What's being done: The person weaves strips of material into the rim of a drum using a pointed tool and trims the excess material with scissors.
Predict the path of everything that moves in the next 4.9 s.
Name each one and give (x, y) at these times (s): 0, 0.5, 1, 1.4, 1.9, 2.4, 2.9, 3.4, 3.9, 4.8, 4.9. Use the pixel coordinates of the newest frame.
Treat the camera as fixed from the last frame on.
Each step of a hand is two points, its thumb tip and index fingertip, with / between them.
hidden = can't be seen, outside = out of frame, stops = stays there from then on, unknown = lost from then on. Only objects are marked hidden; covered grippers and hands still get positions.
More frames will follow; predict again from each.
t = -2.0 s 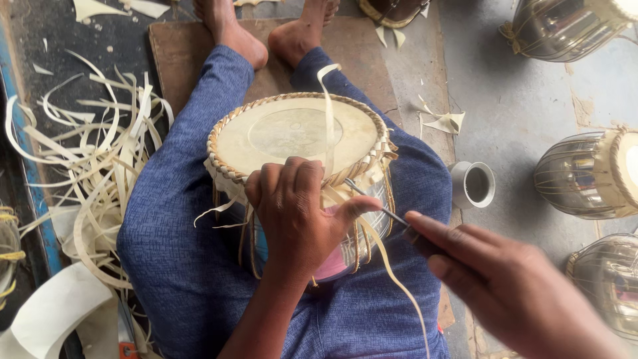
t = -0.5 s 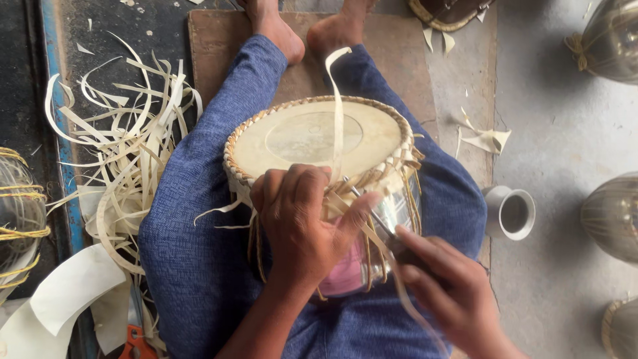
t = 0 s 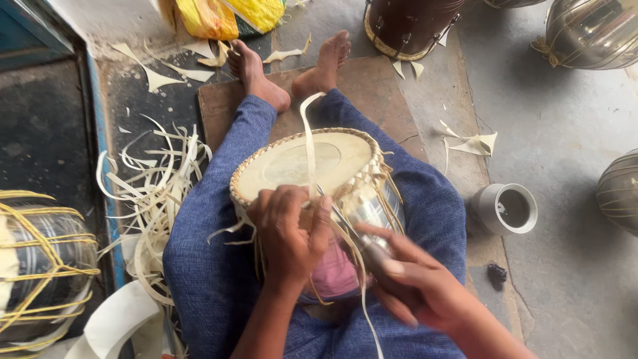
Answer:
drum with cream head and braided rim: (314, 194) (319, 184) (330, 185) (323, 185) (323, 185) (320, 179) (318, 181) (310, 176) (317, 161) (323, 191) (321, 184)
awl with wooden handle: (377, 254) (386, 284) (395, 314) (395, 314) (395, 314) (366, 288) (359, 294) (362, 276) (425, 277) (540, 278) (540, 278)
cream lacing strip: (309, 145) (333, 210) (355, 269) (353, 243) (353, 255) (309, 202) (315, 200) (316, 193) (316, 194) (315, 194) (321, 188)
left hand: (331, 197)/(313, 198) (339, 228)/(339, 223) (351, 249)/(355, 236) (381, 283)/(365, 267) (394, 288)/(390, 282) (340, 226)/(336, 222) (344, 224)/(338, 224) (349, 215)/(335, 224) (341, 151)/(334, 148) (356, 235)/(352, 210) (353, 232)/(353, 208)
right hand: (399, 268)/(362, 231) (363, 306)/(362, 266) (399, 303)/(382, 297) (400, 274)/(398, 259) (398, 276)/(383, 253) (366, 284)/(345, 286) (369, 283)/(343, 290) (353, 280)/(353, 265) (369, 290)/(377, 271) (362, 236)/(373, 226) (363, 240)/(369, 231)

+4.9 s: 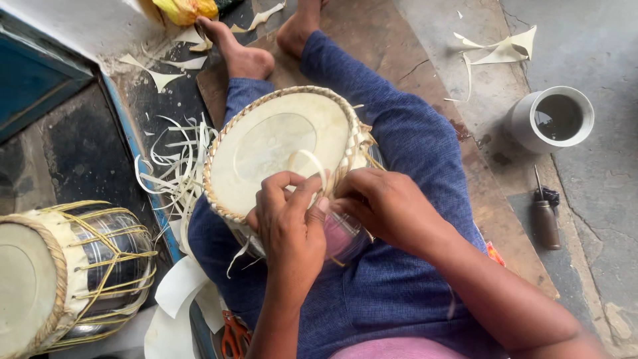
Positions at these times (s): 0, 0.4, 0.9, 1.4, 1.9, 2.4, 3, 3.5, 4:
drum with cream head and braided rim: (289, 165) (284, 165) (286, 164) (287, 155) (292, 154) (290, 162) (287, 176) (290, 169) (276, 170)
awl with wooden handle: (545, 219) (545, 219) (545, 219) (545, 219) (545, 219) (545, 219) (540, 219) (582, 127) hidden
cream lacing strip: (313, 162) (309, 184) (384, 296) (375, 273) (354, 216) (352, 216) (380, 278) stops
left hand: (325, 204)/(319, 182) (325, 207)/(316, 194) (325, 207)/(323, 196) (313, 191)/(307, 169) (313, 201)/(297, 180) (308, 208)/(308, 198) (323, 256)/(316, 252) (308, 244)/(303, 240) (292, 228)/(285, 218)
right hand: (333, 211)/(342, 200) (333, 205)/(341, 200) (354, 258)/(368, 251) (335, 187)/(335, 205) (398, 234)/(402, 246) (404, 225)/(402, 236) (539, 235)/(556, 223) (574, 133)/(589, 122) (456, 144)/(469, 129)

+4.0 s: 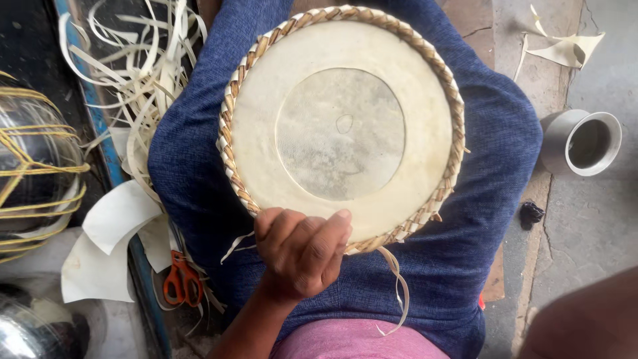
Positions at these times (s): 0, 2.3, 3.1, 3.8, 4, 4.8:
drum with cream head and braided rim: (341, 132) (366, 129) (367, 127) (343, 128) (359, 123) (362, 116)
awl with wooden handle: hidden (421, 199) (374, 176) (370, 133) (369, 142) (367, 175)
cream lacing strip: (396, 274) hidden hidden hidden hidden (360, 249)
left hand: (347, 226)/(345, 214) (343, 233)/(348, 215) (352, 215)/(348, 207) (357, 219)/(343, 201) (358, 227)/(345, 217) (368, 265)/(358, 255)
right hand: (549, 153)/(580, 145) (427, 154)/(439, 161) (383, 90)/(389, 125) (380, 79)/(375, 105) (341, 125)/(333, 133) (366, 286)/(371, 272)

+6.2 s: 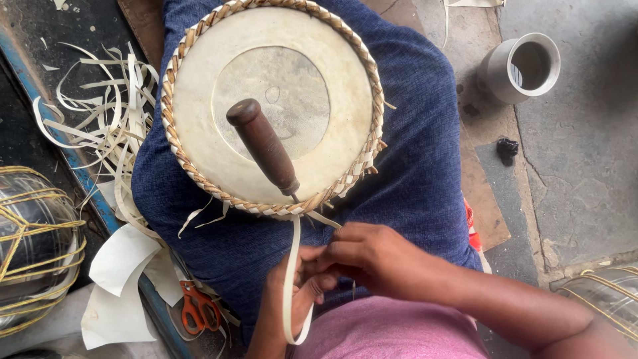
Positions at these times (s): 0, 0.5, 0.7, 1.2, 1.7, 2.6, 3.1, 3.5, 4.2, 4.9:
drum with cream head and braided rim: (272, 105) (272, 105) (268, 105) (271, 109) (270, 106) (268, 111) (270, 101) (242, 87) (245, 100) (276, 77)
awl with wooden handle: (265, 150) (265, 150) (265, 150) (265, 150) (265, 150) (265, 150) (261, 117) (312, 126) outside (470, 136)
cream lacing strip: (291, 279) (297, 276) (295, 273) (297, 271) (294, 274) (288, 272) (310, 248) stops
left hand: (338, 278)/(332, 258) (296, 245)/(295, 238) (298, 243)/(297, 237) (296, 238)/(299, 228) (292, 236)/(293, 230) (309, 233)/(309, 223) (312, 219)/(263, 202) (311, 211)/(295, 190) (302, 203)/(294, 197) (292, 197)/(285, 192)
right hand: (332, 279)/(322, 267) (375, 177)/(379, 136) (367, 178)/(360, 142) (360, 171)/(363, 147) (362, 172)/(362, 144) (224, 166)/(227, 76) (234, 123)/(239, 70) (298, 105)/(293, 73) (232, 79)/(222, 43) (461, 138)/(471, 122)

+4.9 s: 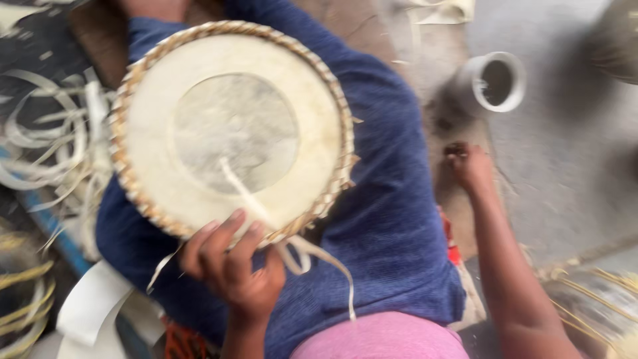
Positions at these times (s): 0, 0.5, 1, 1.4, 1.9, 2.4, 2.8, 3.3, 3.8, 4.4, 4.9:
drum with cream head and braided rim: (234, 135) (234, 160) (225, 170) (229, 158) (234, 164) (269, 144) (249, 140) (280, 130) (241, 145) (213, 128) (239, 138)
awl with wooden handle: (457, 152) (480, 227) (480, 227) (480, 227) (480, 227) (484, 166) (485, 154) (571, 80) (495, 108) (337, 164) (310, 173)
cream lacing strip: (249, 199) (298, 260) (305, 113) (282, 124) (338, 144) (238, 136) (212, 134) (217, 127) (220, 137) (218, 139) (236, 139)
cream lacing strip: (339, 267) (339, 267) (339, 267) (312, 247) (307, 243) (348, 253) stops
left hand: (271, 231)/(261, 229) (286, 235)/(264, 227) (286, 250)/(271, 232) (302, 225)/(277, 219) (274, 212)/(265, 220) (272, 208)/(255, 219) (266, 196)/(249, 205) (275, 205)/(259, 199) (274, 207)/(257, 199) (283, 220)/(269, 203) (281, 229)/(278, 211)
right hand: (449, 153)/(457, 137) (280, 244)/(282, 227) (294, 147)/(295, 124) (309, 279)/(329, 274) (328, 290)/(341, 281) (460, 161)/(449, 163) (479, 164)/(491, 153) (552, 86)/(586, 70) (468, 102)/(498, 84) (307, 205)/(322, 181) (282, 175)/(304, 152)

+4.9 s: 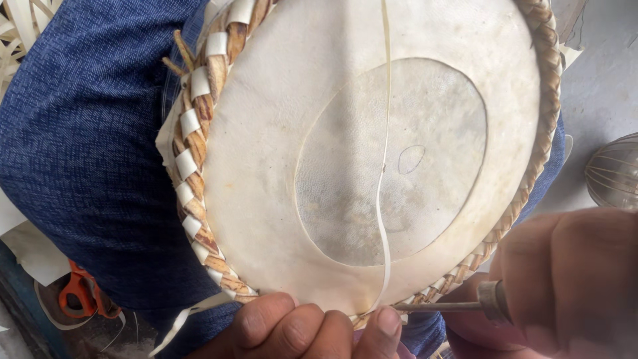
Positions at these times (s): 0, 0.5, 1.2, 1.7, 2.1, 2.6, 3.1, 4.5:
drum with cream head and braided rim: (364, 155) (346, 135) (385, 139) (415, 225) (470, 239) (499, 218) stops
awl with wooden handle: (493, 302) (433, 290) outside hidden hidden hidden hidden (479, 354)
cream lacing strip: (383, 179) (372, 166) hidden hidden hidden hidden hidden hidden
cream lacing strip: (385, 315) (385, 315) (385, 315) (385, 315) (385, 315) (350, 310) (343, 321) (316, 322)
left hand: (368, 332)/(379, 312) (365, 358)/(355, 280) (350, 346)/(335, 310) outside/(330, 325) outside/(344, 336) outside (336, 321)/(329, 315) (311, 286)/(313, 283)
right hand: (461, 305)/(550, 302) (464, 327)/(573, 331) unknown

